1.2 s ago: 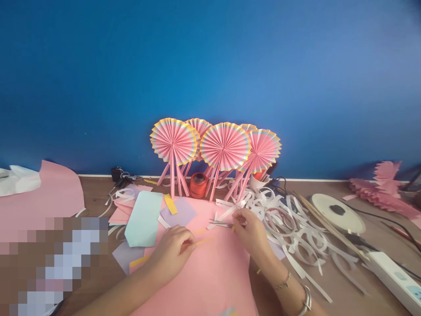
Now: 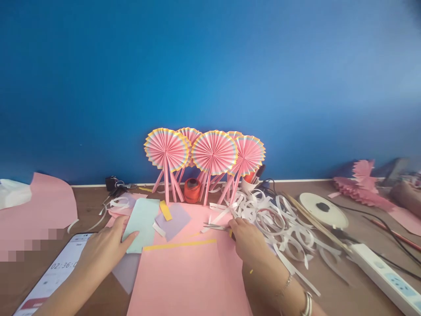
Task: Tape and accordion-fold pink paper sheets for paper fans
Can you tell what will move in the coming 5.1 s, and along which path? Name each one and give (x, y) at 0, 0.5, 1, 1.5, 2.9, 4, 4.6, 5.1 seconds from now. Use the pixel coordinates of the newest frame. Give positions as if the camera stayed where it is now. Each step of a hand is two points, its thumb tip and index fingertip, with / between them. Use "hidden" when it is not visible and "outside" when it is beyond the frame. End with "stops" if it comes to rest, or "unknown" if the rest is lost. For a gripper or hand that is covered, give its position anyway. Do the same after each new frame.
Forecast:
light blue paper sheet: (141, 225) (118, 202) (157, 197) (166, 203) (161, 225) (165, 204) (179, 216) (178, 215)
black-handled scissors: (228, 229) (224, 227) (214, 234) (201, 243) (204, 244) (203, 243) (202, 240) (202, 239)
left hand: (132, 229)/(129, 227) (110, 218)/(106, 224) (158, 210)/(159, 204) (168, 218)/(170, 211) (163, 221)/(166, 220) (169, 219)/(170, 211) (180, 227)/(182, 219) (179, 228)/(182, 218)
right hand: (243, 236)/(231, 234) (237, 236)/(224, 229) (214, 242)/(215, 231) (199, 258)/(197, 241) (200, 256)/(200, 243) (198, 256)/(201, 245) (197, 254)/(200, 246) (197, 252)/(202, 248)

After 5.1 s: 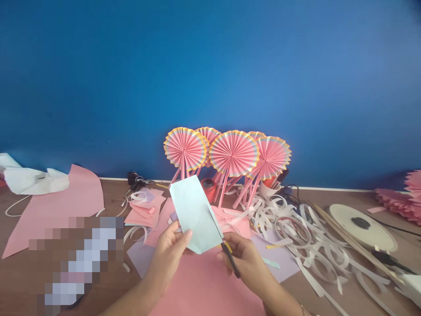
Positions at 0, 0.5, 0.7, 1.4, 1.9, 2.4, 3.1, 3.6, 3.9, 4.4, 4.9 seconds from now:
light blue paper sheet: (195, 214) (200, 219) (204, 223) (204, 224) (204, 224) (205, 225) (211, 234) (216, 242) (215, 242) (165, 206) (151, 210)
black-handled scissors: (223, 241) (224, 241) (225, 238) (225, 238) (226, 239) (225, 239) (227, 237) (229, 237) (229, 236) (227, 236) (223, 255)
long light blue paper strip: hidden hidden hidden hidden hidden hidden hidden hidden hidden (243, 244) (208, 241)
left hand: (197, 228)/(198, 218) (200, 231)/(202, 223) (202, 235)/(205, 227) (203, 236)/(205, 229) (202, 237)/(204, 230) (202, 237)/(205, 229) (209, 246)/(212, 240) (215, 252)/(217, 245) (214, 254)/(217, 246) (160, 212)/(157, 202) (190, 224)/(186, 235)
right hand: (213, 254)/(218, 250) (216, 257)/(217, 243) (224, 258)/(219, 241) (224, 256)/(218, 240) (223, 256)/(220, 241) (221, 253)/(218, 237) (217, 244)/(221, 233) (219, 238)/(222, 231) (221, 237)/(222, 231) (220, 245)/(220, 230) (222, 268)/(218, 249)

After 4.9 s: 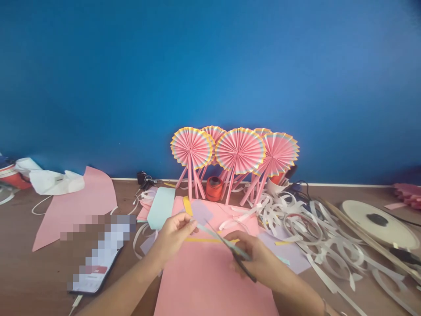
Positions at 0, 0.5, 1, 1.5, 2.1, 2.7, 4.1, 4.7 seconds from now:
black-handled scissors: (232, 250) (258, 231) stops
long light blue paper strip: (217, 237) (187, 241) (187, 241) (189, 236) (188, 236) (190, 236) (191, 237) (195, 239)
left hand: (199, 220)/(195, 230) (170, 236)/(172, 245) (173, 234)/(177, 244) (169, 245)/(169, 251) (166, 243)/(167, 249) (167, 242)/(168, 249) (165, 245)/(166, 250) (165, 243)/(168, 247)
right hand: (232, 263)/(227, 244) (266, 241)/(260, 226) (208, 245)/(207, 256) (215, 239)/(210, 242) (215, 241)/(212, 242) (217, 242)/(212, 240) (220, 243)/(212, 240) (232, 247)/(220, 236)

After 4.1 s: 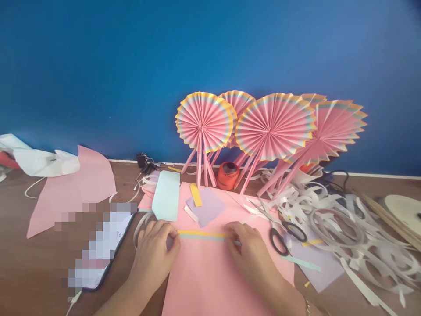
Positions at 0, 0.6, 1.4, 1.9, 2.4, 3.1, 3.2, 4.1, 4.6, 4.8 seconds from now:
long light blue paper strip: (203, 238) (210, 243) (214, 260) stops
short light blue paper strip: (302, 262) (302, 262) (287, 262) (252, 255) stops
left hand: (171, 238)/(173, 244) (171, 237)/(174, 241) (243, 286)/(250, 270) (234, 296)/(246, 284) (235, 294)/(245, 284) (239, 295)/(247, 284) (239, 296)/(247, 285) (246, 301)/(247, 281) (241, 297)/(246, 285) (238, 296)/(246, 284)
right hand: (235, 239)/(225, 235) (249, 244)/(233, 230) (314, 270)/(298, 269) (268, 254)/(256, 258) (261, 253)/(248, 241) (262, 254)/(248, 241) (262, 254)/(248, 241) (267, 258)/(251, 241) (268, 254)/(255, 243) (263, 257)/(257, 252)

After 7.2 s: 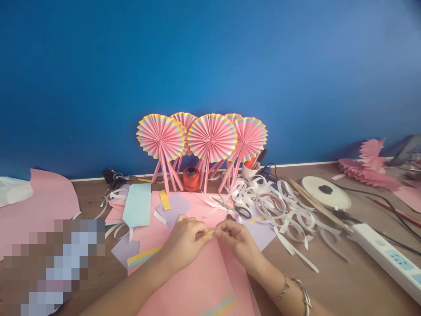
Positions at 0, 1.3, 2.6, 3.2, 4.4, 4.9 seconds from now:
pink paper sheet with striped edges: (184, 281) (177, 248) (190, 266) (193, 244) (186, 231) (186, 228)
long light blue paper strip: (146, 259) hidden (204, 256) (210, 251) (199, 237) (200, 233)
left hand: (210, 235)/(201, 246) (210, 226)/(199, 229) (211, 232)/(210, 221) (171, 299)/(174, 315) (153, 271)/(156, 280) (156, 267)/(155, 277)
right hand: (216, 231)/(216, 238) (253, 203)/(253, 206) (234, 219)/(222, 205) (253, 204)/(246, 195) (219, 260)/(211, 266) (218, 259)/(216, 269)

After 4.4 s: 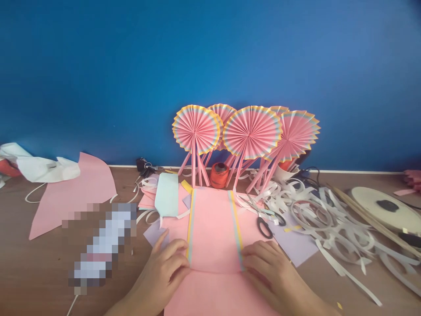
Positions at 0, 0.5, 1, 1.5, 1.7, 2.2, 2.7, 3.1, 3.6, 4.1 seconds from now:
pink paper sheet with striped edges: (214, 228) (214, 225) (213, 225) (214, 225) (214, 226) (214, 226) (213, 226) (214, 225) (215, 226) (201, 224)
long light blue paper strip: (236, 237) (236, 234) (236, 234) (236, 234) (236, 234) (236, 234) (236, 234) (237, 234) (237, 234) (221, 242)
left hand: (182, 262)/(185, 271) (185, 258)/(184, 268) (184, 258)/(187, 266) (186, 259)/(187, 267) (186, 258)/(187, 267) (189, 265)/(215, 259) (188, 271)/(203, 263) (178, 276)/(196, 265) (170, 265)/(183, 268) (191, 241)/(185, 259)
right hand: (253, 265)/(244, 269) (251, 264)/(250, 274) (251, 263)/(251, 272) (252, 265)/(249, 271) (252, 264)/(249, 271) (247, 268)/(225, 263) (251, 270)/(232, 267) (265, 278)/(241, 266) (251, 260)/(250, 274) (243, 272)/(232, 266)

